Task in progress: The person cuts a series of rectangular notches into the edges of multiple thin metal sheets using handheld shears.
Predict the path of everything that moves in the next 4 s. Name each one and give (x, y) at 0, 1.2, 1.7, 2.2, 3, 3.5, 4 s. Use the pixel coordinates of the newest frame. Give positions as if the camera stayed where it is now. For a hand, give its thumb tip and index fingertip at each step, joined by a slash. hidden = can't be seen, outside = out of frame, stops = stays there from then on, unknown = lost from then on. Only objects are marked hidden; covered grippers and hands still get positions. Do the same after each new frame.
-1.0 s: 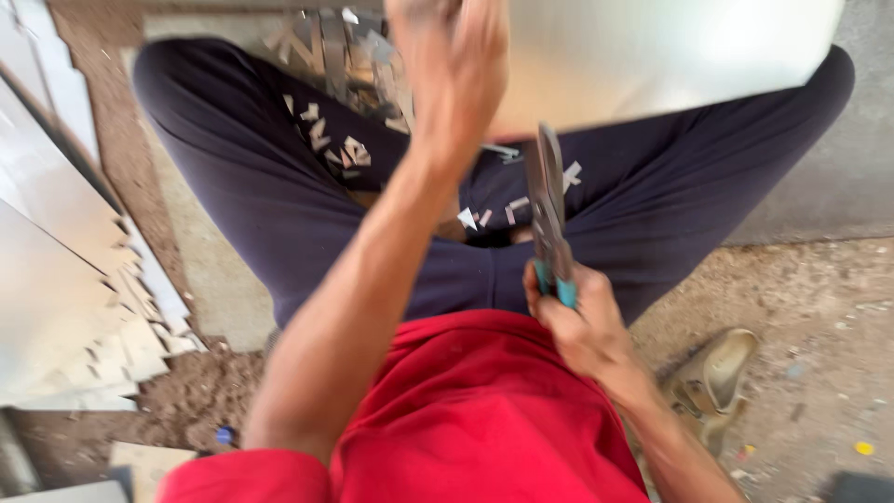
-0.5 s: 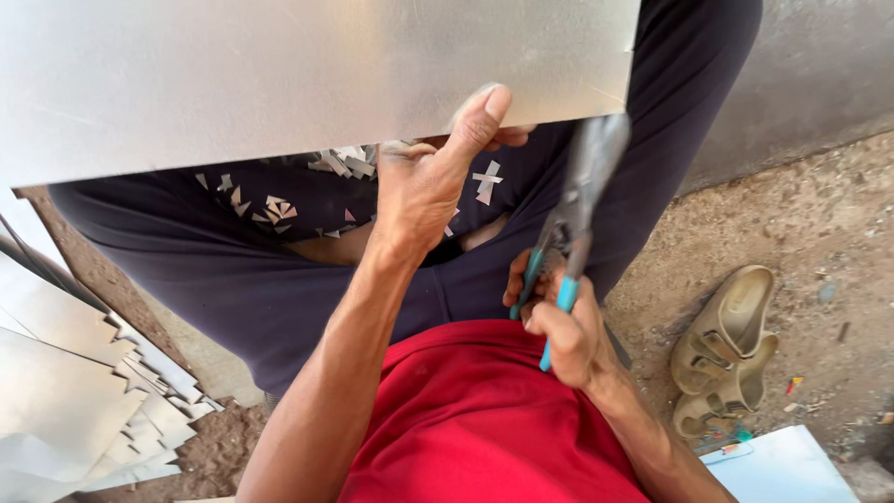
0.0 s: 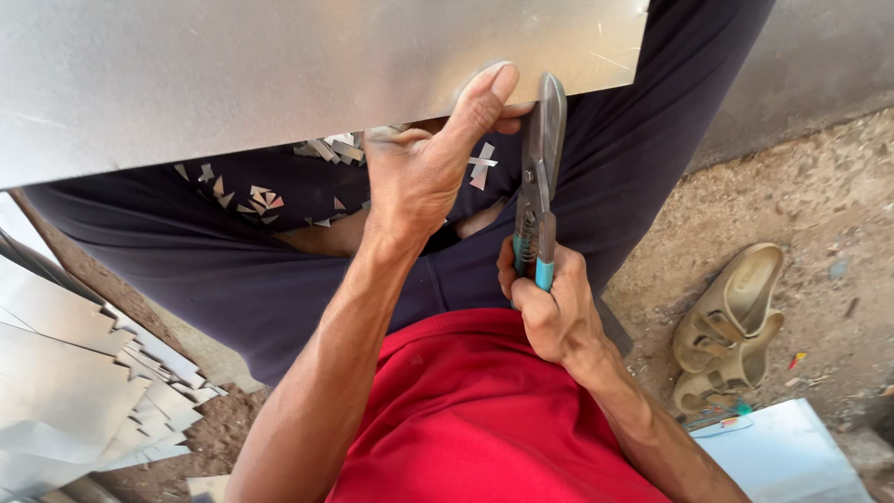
metal shears with teal handles: (538, 196) (482, 155) (453, 149) (561, 200) (538, 153) (536, 201) (528, 152)
large thin metal sheet: (321, 73) (299, 19) (273, 10) (309, 17) (284, 4) outside (273, 4)
left hand: (499, 96)/(495, 77) (315, 161)/(325, 156) (304, 171)/(308, 170) (266, 91)/(291, 98) (513, 64)/(503, 57) (474, 31)/(478, 33) (491, 50)/(477, 34)
right hand: (526, 286)/(506, 273) (540, 240)/(512, 211) (501, 221)/(499, 213) (558, 280)/(546, 277) (510, 255)/(485, 218) (528, 297)/(493, 243) (526, 255)/(496, 221)

